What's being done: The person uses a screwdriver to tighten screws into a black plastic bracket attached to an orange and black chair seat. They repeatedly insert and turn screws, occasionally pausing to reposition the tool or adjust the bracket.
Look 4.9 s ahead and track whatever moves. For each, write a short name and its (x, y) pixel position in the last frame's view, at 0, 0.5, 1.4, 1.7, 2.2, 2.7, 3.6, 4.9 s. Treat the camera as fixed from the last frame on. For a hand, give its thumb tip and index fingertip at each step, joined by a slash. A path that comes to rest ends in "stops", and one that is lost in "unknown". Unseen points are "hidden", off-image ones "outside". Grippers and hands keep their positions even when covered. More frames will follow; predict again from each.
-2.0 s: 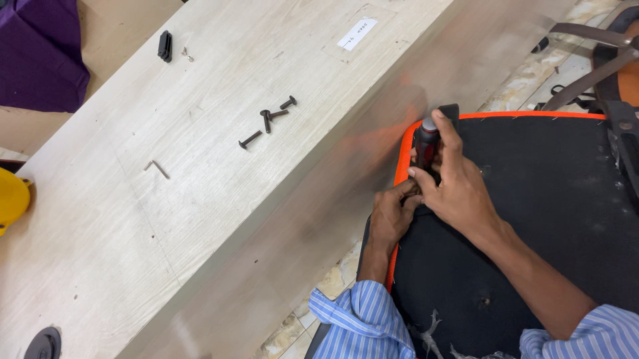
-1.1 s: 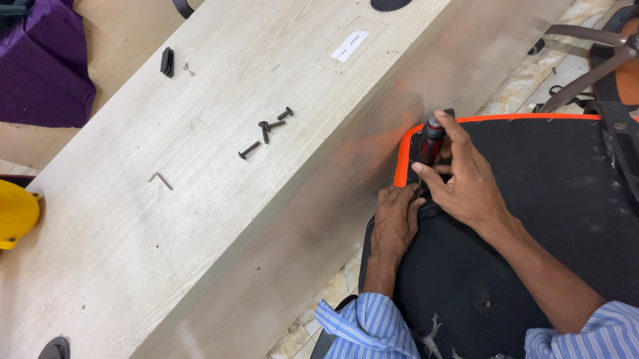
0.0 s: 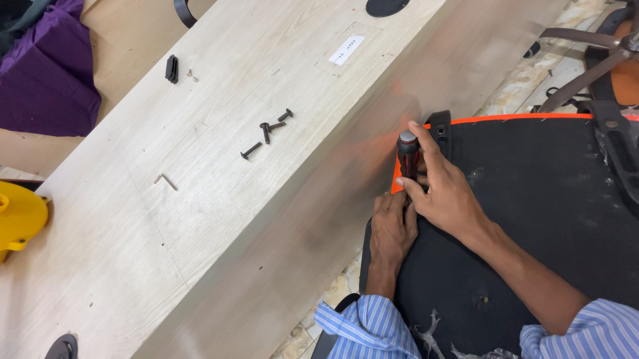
red and black screwdriver: (408, 163) (420, 158) (396, 179) (413, 165) (411, 167) (423, 158) (435, 150) (418, 160)
left hand: (415, 205)/(409, 196) (416, 203)/(408, 193) (407, 205)/(407, 200) (416, 202)/(413, 195) (417, 201)/(413, 193) (418, 201)/(409, 198) (428, 203)/(409, 204) (410, 202)/(402, 201)
right hand: (401, 180)/(417, 123) (407, 179)/(440, 123) (396, 196)/(393, 149) (405, 185)/(419, 133) (407, 188)/(414, 139) (411, 180)/(431, 125) (417, 172)/(457, 111) (408, 180)/(430, 122)

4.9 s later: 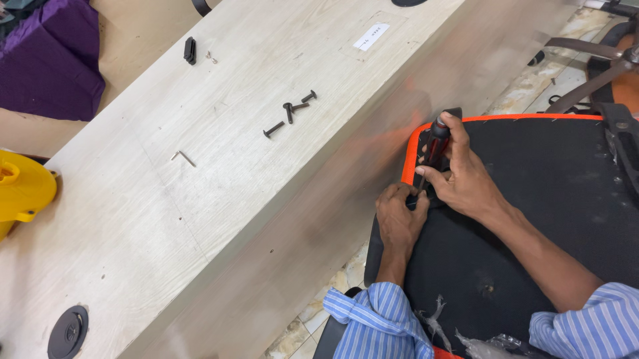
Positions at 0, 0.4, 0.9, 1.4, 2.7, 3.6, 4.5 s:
red and black screwdriver: (434, 152) (435, 149) (426, 149) (447, 149) (445, 153) (450, 147) (451, 151)
left hand: (423, 194)/(414, 193) (425, 192)/(416, 189) (424, 191)/(416, 187) (432, 193)/(424, 187) (426, 196)/(417, 190) (422, 194)/(416, 193) (407, 201)/(417, 195)
right hand: (423, 171)/(449, 114) (419, 166)/(456, 107) (414, 166)/(438, 112) (429, 164)/(468, 110) (432, 168)/(458, 116) (431, 164)/(466, 115) (428, 169)/(469, 116)

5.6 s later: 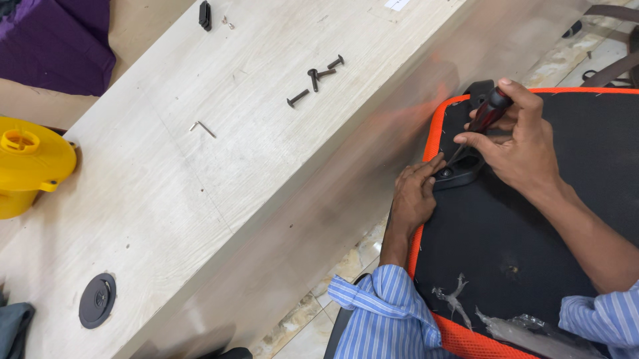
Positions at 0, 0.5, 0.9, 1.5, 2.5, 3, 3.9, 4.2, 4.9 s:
red and black screwdriver: (481, 122) (476, 122) (476, 124) (459, 137) (469, 127) (477, 119) (478, 125) (476, 125) (476, 119)
left hand: (432, 178)/(443, 155) (435, 177)/(446, 156) (437, 180)/(447, 160) (452, 171)/(446, 163) (462, 173)/(453, 166) (464, 168)/(452, 165) stops
right hand: (462, 136)/(501, 83) (460, 139)/(490, 89) (460, 142)/(488, 91) (442, 158)/(470, 105) (457, 140)/(471, 93) (466, 127)/(484, 85) (455, 142)/(492, 97) (462, 139)/(485, 98) (461, 133)/(495, 88)

